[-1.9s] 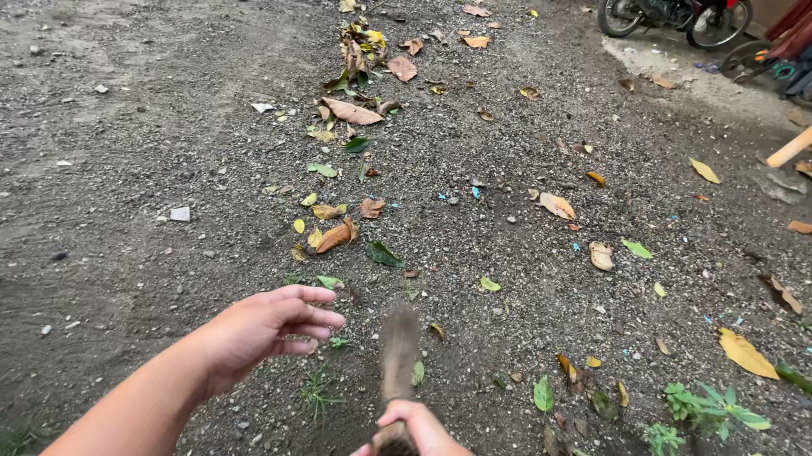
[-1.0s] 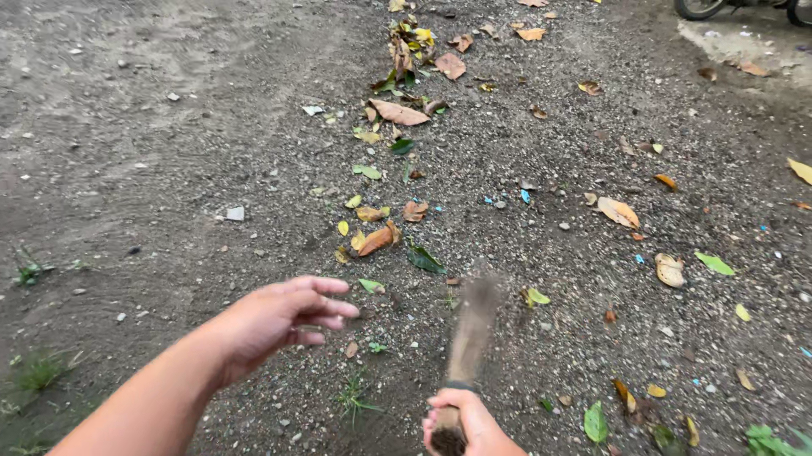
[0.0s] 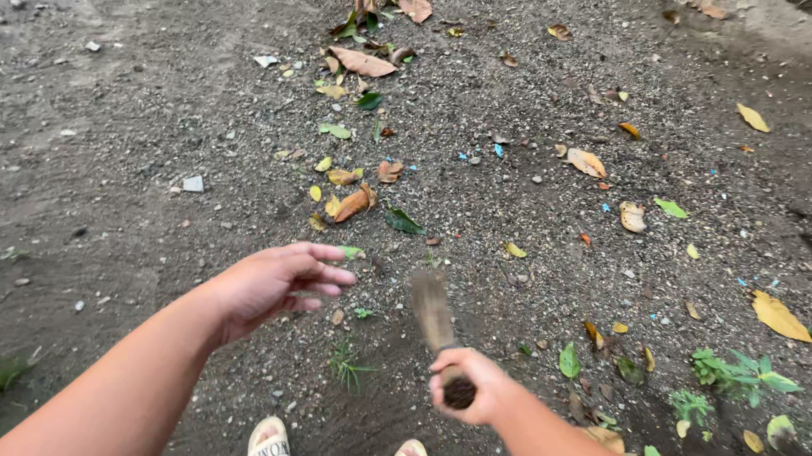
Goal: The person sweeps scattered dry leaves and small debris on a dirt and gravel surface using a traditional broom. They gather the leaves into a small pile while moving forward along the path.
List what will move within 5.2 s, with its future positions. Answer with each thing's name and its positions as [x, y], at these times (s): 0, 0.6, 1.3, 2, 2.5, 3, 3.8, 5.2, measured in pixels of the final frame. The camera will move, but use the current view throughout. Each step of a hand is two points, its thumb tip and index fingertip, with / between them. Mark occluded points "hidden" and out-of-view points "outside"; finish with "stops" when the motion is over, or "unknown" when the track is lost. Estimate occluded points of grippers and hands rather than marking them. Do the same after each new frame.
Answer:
stick broom: [439, 332] [446, 330] [334, 321] [368, 338] [513, 323] [350, 310] [309, 266] [433, 227]
long orange-yellow leaf: [354, 203] [354, 203] [354, 203] [354, 203] [354, 203] [354, 203] [354, 203] [382, 176]
long dark green leaf: [403, 222] [403, 222] [403, 222] [403, 222] [403, 222] [403, 222] [403, 222] [421, 211]
left hand: [319, 261]/[344, 254] [254, 230]/[280, 230] [241, 215]/[269, 217] [336, 194]/[358, 203] [352, 190]/[370, 198] [306, 183]/[326, 186] [253, 141]/[279, 142] [271, 126]/[290, 135]
right hand: [435, 365]/[441, 372] [449, 335]/[450, 344] [360, 315]/[369, 324] [408, 365]/[408, 345] [475, 339]/[480, 344] [363, 314]/[372, 324] [329, 270]/[332, 281] [402, 242]/[405, 249]

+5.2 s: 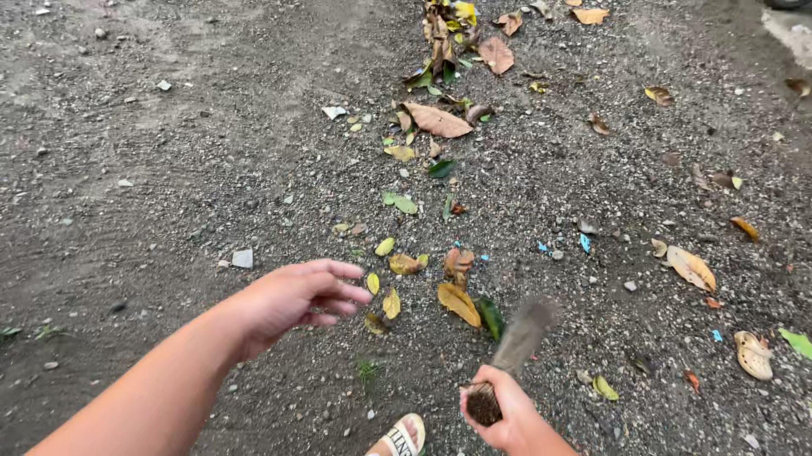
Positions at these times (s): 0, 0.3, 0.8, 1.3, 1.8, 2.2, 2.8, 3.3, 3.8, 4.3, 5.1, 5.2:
stick broom: [511, 355] [366, 344] [494, 317] [414, 359] [425, 320] [438, 313] [401, 287] [399, 255] [451, 268] [341, 244] [352, 221] [364, 221]
long orange-yellow leaf: [458, 303] [475, 298] [556, 297] [600, 252] [588, 264] stops
long dark green leaf: [490, 317] [507, 315] [507, 315] [507, 315] [507, 315] [507, 315] [507, 315] [507, 315] [507, 315] [507, 315] [507, 315] hidden
left hand: [338, 276]/[358, 274] [360, 249]/[383, 247] [349, 249]/[367, 249] [394, 224]/[412, 224] [345, 228]/[365, 228] [334, 205]/[354, 208] [308, 159]/[329, 164] [303, 164]/[322, 171] [310, 145]/[332, 154] [312, 146]/[333, 153] [328, 129]/[345, 136] [347, 121]/[361, 131]
right hand: [472, 371]/[475, 378] [382, 358]/[385, 368] [455, 350]/[458, 357] [430, 376]/[436, 383] [448, 342]/[451, 349] [402, 344]/[402, 352] [434, 278]/[435, 288] [402, 280]/[403, 287] [474, 266]/[472, 275] [353, 261]/[355, 271] [361, 235]/[364, 243] [376, 222]/[380, 231]

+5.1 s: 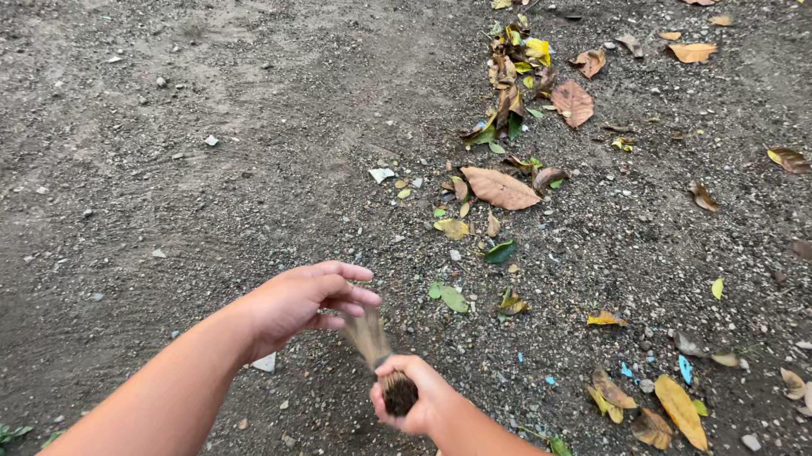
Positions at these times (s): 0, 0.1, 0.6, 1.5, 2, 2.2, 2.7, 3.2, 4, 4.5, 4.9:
stick broom: [374, 348] [390, 343] [554, 323] [540, 299] [471, 275] [553, 290] [387, 244] [541, 256] [512, 230] [407, 190] [566, 204]
large pinkish-orange leaf: [500, 189] [500, 189] [500, 189] [500, 189] [500, 189] [500, 189] [500, 189] [500, 189] [500, 189] [500, 189] [585, 154]
small dark green leaf: [500, 252] [500, 252] [500, 252] [500, 252] [500, 252] [560, 237] [645, 223] stops
left hand: [346, 279]/[369, 278] [372, 266]/[391, 268] [422, 247]/[434, 251] [418, 199]/[432, 205] [415, 169]/[430, 177] [403, 175]/[417, 182] [413, 156]/[429, 164] [402, 151]/[415, 161] [406, 134]/[418, 144] [422, 113]/[435, 122] [429, 115]/[437, 125]
right hand: [384, 370]/[387, 378] [405, 347]/[408, 357] [520, 340]/[522, 347] [516, 312]/[513, 319] [507, 276]/[505, 286] [510, 306]/[513, 312] [412, 250]/[408, 264] [493, 261]/[496, 270] [515, 235]/[516, 242] [422, 189]/[421, 199] [518, 212]/[520, 219]

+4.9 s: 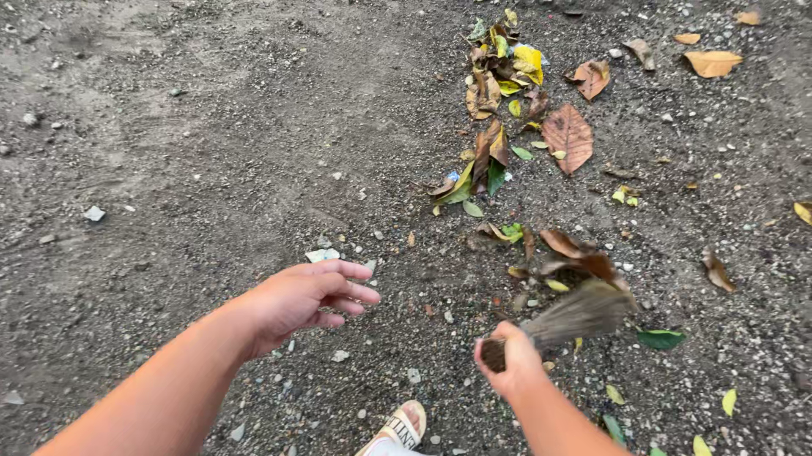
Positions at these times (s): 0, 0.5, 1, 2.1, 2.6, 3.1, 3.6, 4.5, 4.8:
stick broom: [558, 323] [411, 331] [509, 349] [401, 293] [421, 274] [452, 255] [391, 237] [459, 250] [605, 314]
large pinkish-orange leaf: [584, 257] [684, 248] [668, 266] stops
long yellow-green leaf: [459, 187] [459, 187] [459, 187] [459, 187] [459, 187] [459, 187] [459, 187] [509, 207] [536, 226]
left hand: [349, 276]/[369, 273] [369, 259]/[387, 259] [350, 263]/[371, 261] [340, 211]/[367, 215] [343, 207]/[363, 215] [345, 200]/[368, 205] [378, 173]/[397, 179] [444, 168]/[457, 178] [448, 163]/[461, 174]
right hand: [496, 331]/[499, 337] [456, 332]/[447, 342] [491, 390]/[491, 397] [443, 300]/[431, 312] [427, 295]/[423, 306] [468, 259]/[467, 268] [398, 245]/[397, 257] [483, 265]/[478, 277] [555, 296]/[555, 302]

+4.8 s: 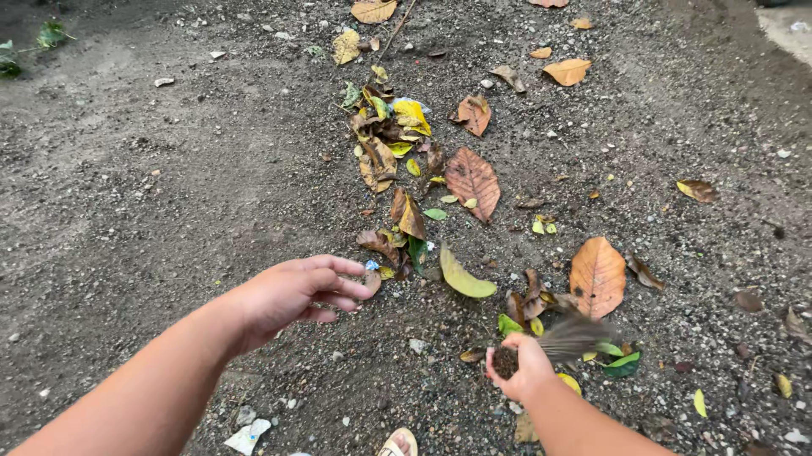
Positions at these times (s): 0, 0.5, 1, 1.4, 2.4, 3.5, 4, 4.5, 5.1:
stick broom: [556, 345] [362, 318] [474, 301] [354, 301] [357, 282] [445, 249] [340, 229] [482, 223] [391, 218]
long yellow-green leaf: [464, 276] [465, 264] [489, 264] [580, 195] [612, 202] stops
left hand: [341, 273]/[362, 273] [333, 260]/[355, 261] [308, 241]/[331, 244] [319, 221]/[342, 224] [319, 188]/[339, 194] [302, 191]/[321, 196] [330, 156]/[347, 162] [331, 141]/[347, 150] [313, 132]/[328, 140]
right hand: [504, 338]/[507, 343] [367, 332]/[370, 342] [458, 322]/[464, 328] [373, 319]/[373, 331] [388, 272]/[388, 284] [456, 249]/[457, 259] [372, 235]/[372, 241] [436, 247]/[438, 255] [414, 213]/[416, 223]

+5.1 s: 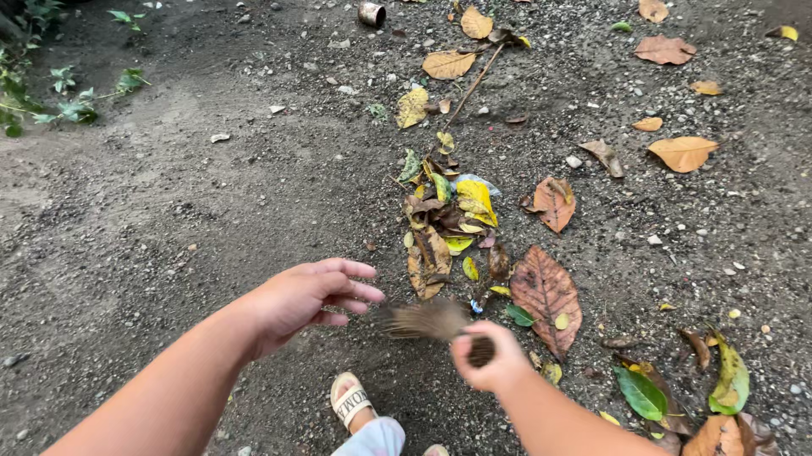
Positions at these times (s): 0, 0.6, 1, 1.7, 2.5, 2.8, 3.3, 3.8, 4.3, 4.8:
stick broom: [441, 326] [381, 337] [484, 337] [431, 318] [452, 322] [582, 319] [414, 297] [554, 265] [555, 344] [502, 291]
large reddish-brown veined leaf: [547, 299] [547, 299] [547, 299] [547, 299] [547, 299] [609, 294] [653, 237] stops
tan spotted leaf: [429, 262] [484, 280] [495, 286] [495, 286] [636, 305] [634, 324] [683, 257] stops
bright yellow leaf: [476, 201] [476, 201] [476, 201] [476, 201] [476, 201] [476, 201] [476, 201] [546, 191] stops
left hand: [351, 275]/[371, 274] [366, 252]/[390, 250] [354, 238]/[375, 241] [358, 239]/[377, 242] [426, 241]/[446, 244] [411, 239]/[427, 243] [431, 220]/[442, 225] [425, 221]/[437, 228] [479, 210]/[492, 216] [419, 215]/[434, 221]
right hand: [470, 326]/[471, 337] [407, 353]/[406, 367] [497, 350]/[496, 359] [464, 319]/[467, 329] [494, 319]/[491, 332] [576, 325]/[575, 333] [433, 306]/[433, 318] [506, 303]/[509, 307] [607, 348]/[605, 359] [494, 314]/[491, 323]

